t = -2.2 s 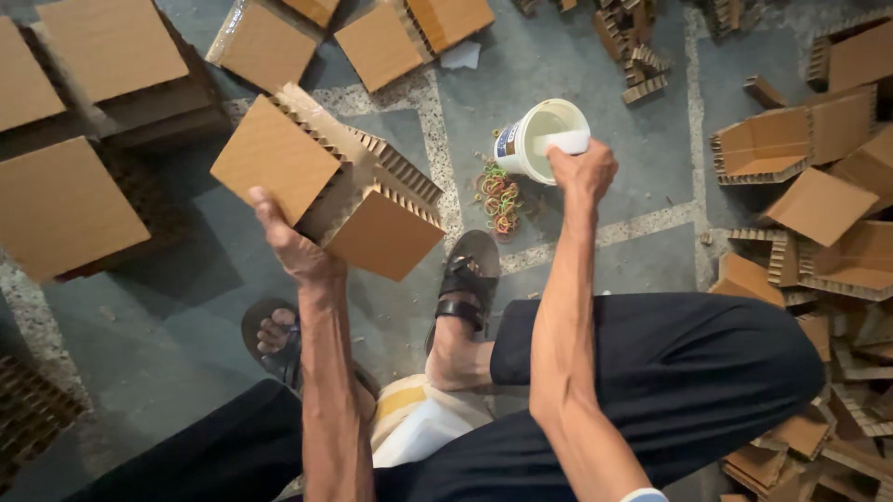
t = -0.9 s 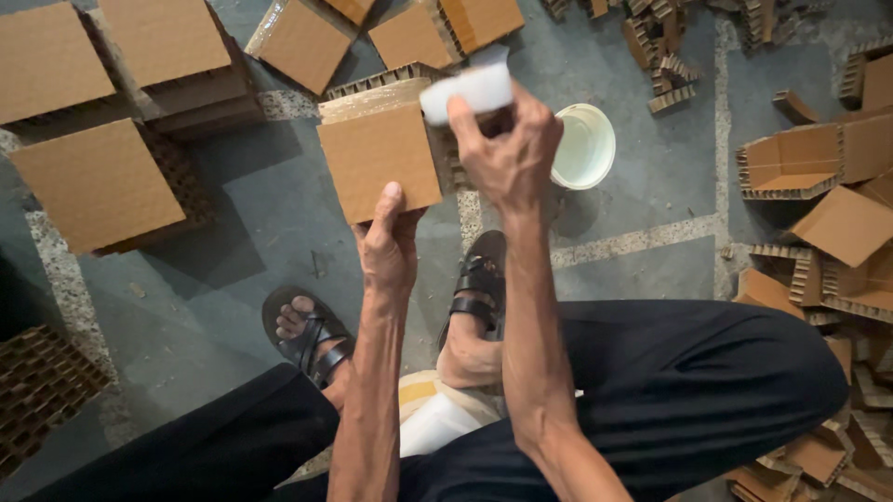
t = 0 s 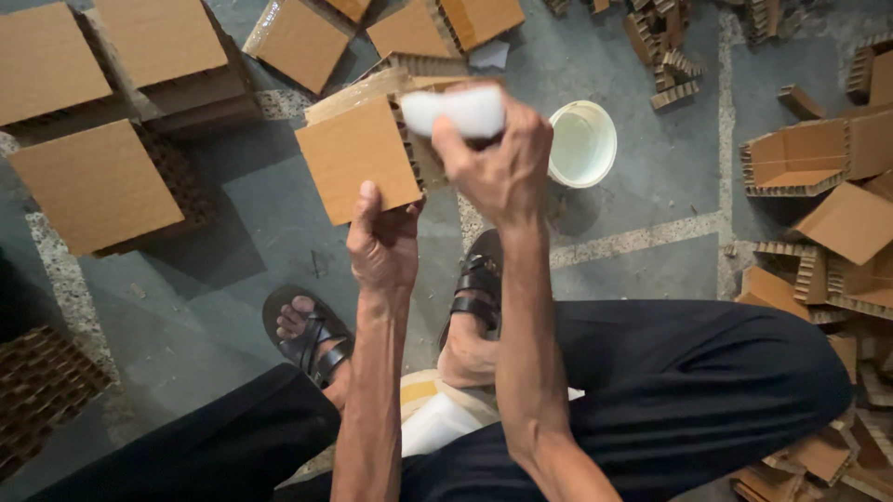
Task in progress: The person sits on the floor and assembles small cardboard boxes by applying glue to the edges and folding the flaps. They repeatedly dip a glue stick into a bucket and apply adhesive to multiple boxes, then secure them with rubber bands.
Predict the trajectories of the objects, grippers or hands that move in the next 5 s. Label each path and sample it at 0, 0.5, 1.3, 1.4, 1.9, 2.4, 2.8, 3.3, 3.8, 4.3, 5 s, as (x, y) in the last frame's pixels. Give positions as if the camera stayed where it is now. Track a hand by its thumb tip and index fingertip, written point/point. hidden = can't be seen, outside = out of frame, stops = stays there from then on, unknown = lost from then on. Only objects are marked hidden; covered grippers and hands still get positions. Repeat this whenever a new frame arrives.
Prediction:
white foam glue applicator: (452, 112) (459, 115) (468, 175) (460, 184) (621, 165) (585, 144) (577, 161) (396, 221) (374, 193) (403, 235) (370, 191)
small three-panel honeycomb cardboard piece: (380, 139) (379, 136) (360, 133) (363, 131) (366, 169) (361, 183) (369, 177) (362, 175) (357, 177) (364, 181) (378, 209)
left hand: (365, 190)/(375, 165) (350, 190)/(366, 166) (337, 185)/(351, 160) (338, 184)/(348, 158) (336, 234)/(334, 222) (345, 248)/(315, 256) (359, 238)/(336, 251) (353, 234)/(331, 247) (363, 236)/(339, 249) (363, 238)/(341, 248) (377, 263)/(354, 266)
right hand: (443, 118)/(450, 94) (452, 127)/(461, 102) (461, 186)/(466, 166) (448, 193)/(461, 174) (610, 161)/(625, 157) (576, 143)/(595, 138) (575, 151)/(575, 158) (388, 228)/(397, 208) (365, 197)/(372, 180) (396, 238)/(403, 230) (362, 194)/(370, 178)

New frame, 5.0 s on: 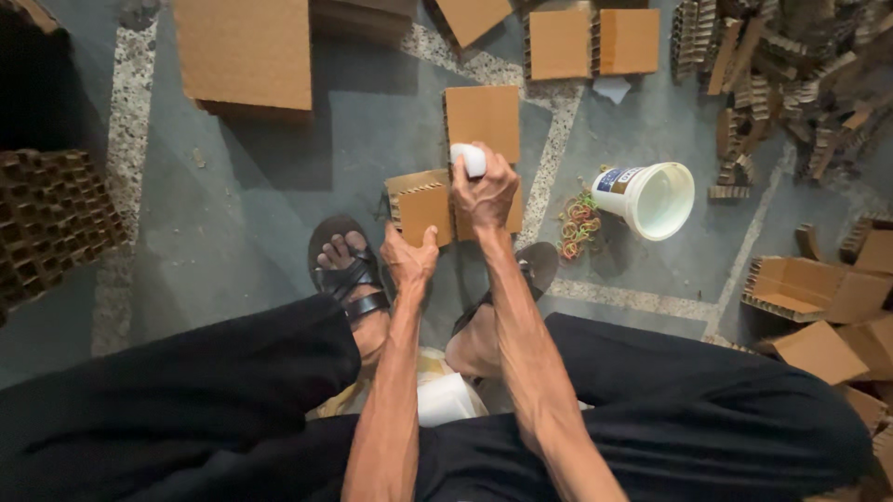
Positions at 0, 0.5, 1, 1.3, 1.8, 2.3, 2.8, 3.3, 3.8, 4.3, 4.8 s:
white foam glue applicator: (469, 159) (463, 84) (465, 155) (514, 147) (481, 137) (489, 188) (483, 173) (467, 124) (490, 198) (513, 190) (620, 179)
small three-panel honeycomb cardboard piece: (455, 179) (448, 178) (454, 175) (451, 161) (443, 155) (441, 152) (444, 149) (438, 150) (441, 142) (442, 144) (480, 139)
left hand: (432, 229)/(407, 224) (430, 225)/(407, 221) (431, 226)/(406, 222) (402, 196)/(378, 164) (393, 124)/(391, 101) (387, 129)/(381, 98) (392, 133)/(383, 96) (388, 128)/(382, 95) (387, 115)/(379, 90) (388, 131)/(370, 95) (417, 84)/(399, 74)
right hand: (461, 158)/(474, 147) (455, 85)/(464, 74) (454, 162)/(461, 158) (501, 154)/(509, 149) (472, 139)/(481, 131) (482, 197)/(492, 189) (481, 178)/(491, 174) (463, 128)/(468, 124) (482, 203)/(490, 200) (504, 196)/(512, 188) (611, 176)/(607, 174)

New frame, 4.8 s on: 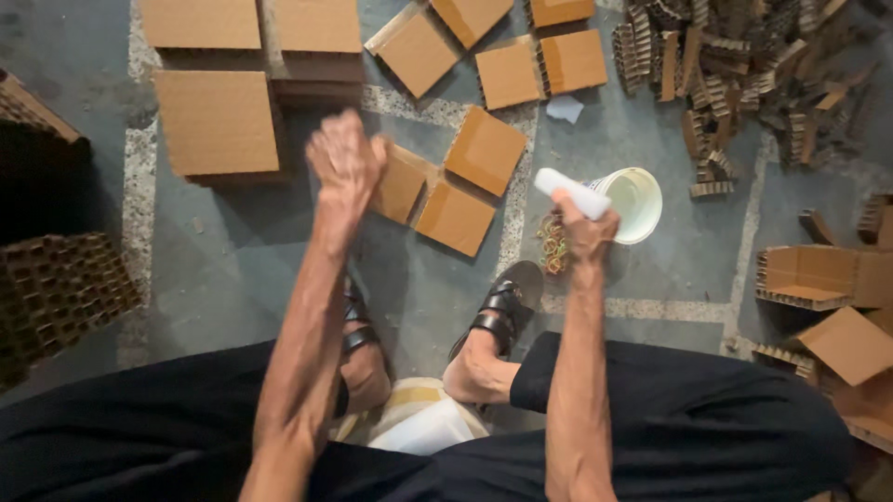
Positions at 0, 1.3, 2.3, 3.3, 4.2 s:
white foam glue applicator: (572, 194) (688, 215) (655, 201) (518, 180) (539, 203)
large three-panel honeycomb cardboard piece: hidden hidden (170, 111) (425, 112) (425, 124)
left hand: (375, 136)/(354, 130) (251, 92)/(241, 87) (314, 13)/outside (405, 112)/(360, 68) (400, 137)/(387, 106)
right hand: (561, 193)/(560, 192) (674, 207)/(692, 211) (648, 199)/(662, 202) (505, 183)/(519, 169) (531, 203)/(540, 193)

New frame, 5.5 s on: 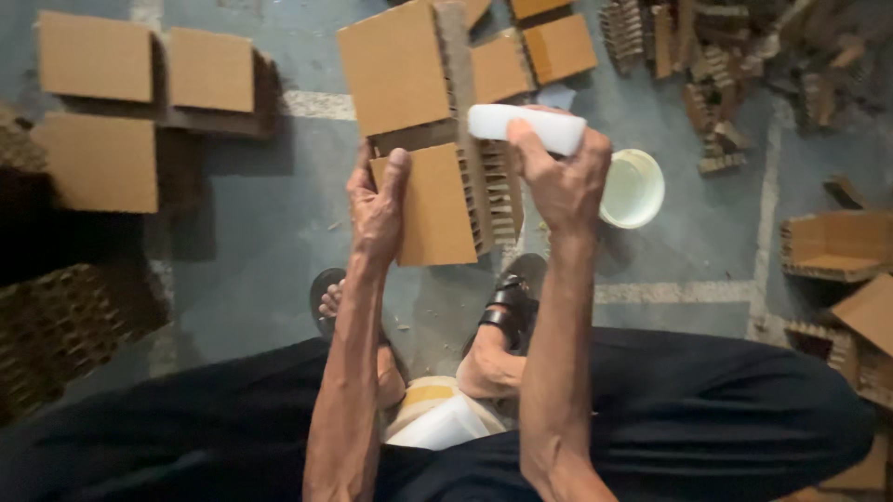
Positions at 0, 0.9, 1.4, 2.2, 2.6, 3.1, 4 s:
white foam glue applicator: (526, 128) (649, 189) (655, 176) (539, 164) (550, 67) (559, 99) (548, 165)
large three-panel honeycomb cardboard piece: (426, 139) (374, 137) (388, 144) (440, 170) (453, 180) (450, 187) (447, 192)
left hand: (401, 153)/(391, 121) (344, 148)/(338, 116) (363, 154)/(343, 110) (410, 155)/(382, 109) (430, 164)/(402, 112) (424, 167)/(411, 123) (420, 173)/(404, 127)
right hand: (515, 130)/(517, 121) (639, 186)/(662, 183) (652, 173)/(664, 178) (533, 166)/(541, 155) (539, 75)/(557, 78) (553, 102)/(557, 102) (546, 177)/(549, 169)

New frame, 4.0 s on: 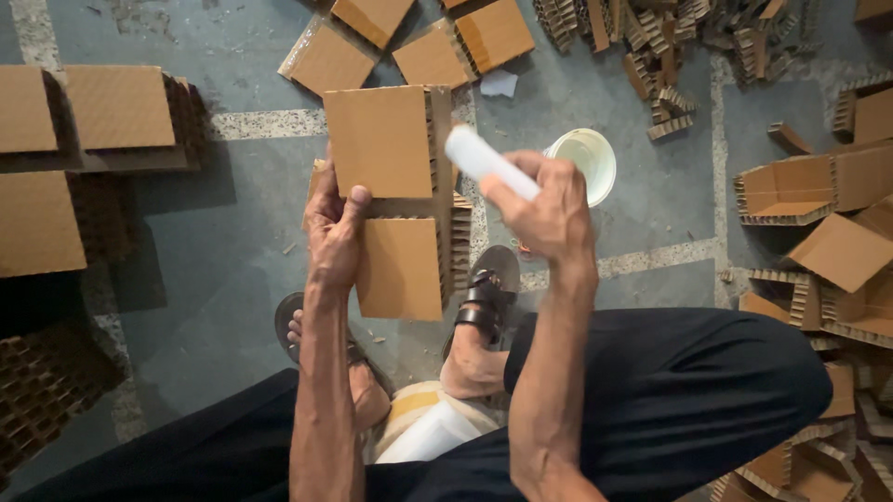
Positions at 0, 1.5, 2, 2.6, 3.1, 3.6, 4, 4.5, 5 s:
white foam glue applicator: (491, 165) (506, 132) (514, 179) (577, 185) (595, 156) (595, 184) (580, 140) (442, 68) (475, 168)
large three-panel honeycomb cardboard piece: (396, 202) (399, 206) (402, 204) (359, 179) (334, 161) (362, 125) (381, 129) (380, 142) (392, 143)
left hand: (363, 188)/(342, 142) (362, 193)/(353, 149) (361, 190)/(362, 157) (295, 176)/(317, 146) (247, 176)/(269, 146) (324, 171)/(337, 162) (344, 176)/(345, 153) (370, 189)/(361, 165) (356, 192)/(366, 165)
right hand: (489, 178)/(494, 168) (498, 146)/(506, 122) (504, 186)/(512, 171) (574, 202)/(579, 194) (589, 157)/(605, 153) (597, 172)/(605, 187) (581, 144)/(577, 152) (435, 73)/(450, 47) (467, 175)/(475, 155)

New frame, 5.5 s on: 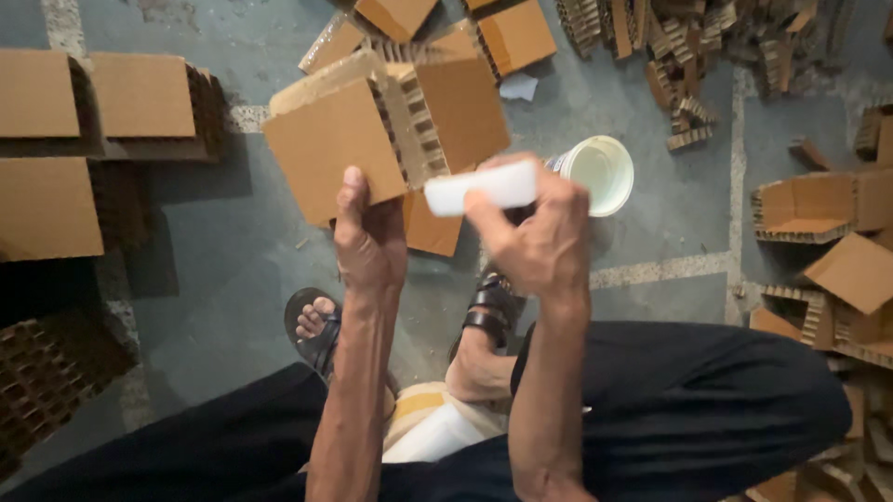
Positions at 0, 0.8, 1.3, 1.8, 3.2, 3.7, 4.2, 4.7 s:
white foam glue applicator: (481, 188) (536, 172) (512, 182) (464, 225) (611, 163) (615, 191) (348, 237) (322, 247)
small three-panel honeycomb cardboard piece: (427, 220) (427, 220) (427, 220) (411, 170) (454, 151) stops
large three-panel honeycomb cardboard piece: (391, 128) (339, 127) (225, 155) (176, 147) (318, 206) (323, 202) (313, 195) (309, 202)
left hand: (348, 180)/(359, 150) (302, 175)/(308, 145) (202, 200)/(208, 175) (143, 230)/(149, 179) (297, 275)/(267, 287) (306, 264)/(275, 278) (301, 263)/(272, 276) (298, 265)/(272, 278)
right hand: (473, 191)/(485, 173) (533, 175)/(531, 161) (513, 191)/(512, 182) (479, 229)/(453, 218) (602, 166)/(620, 160) (618, 171)/(621, 188) (339, 242)/(350, 228) (309, 247)/(322, 239)

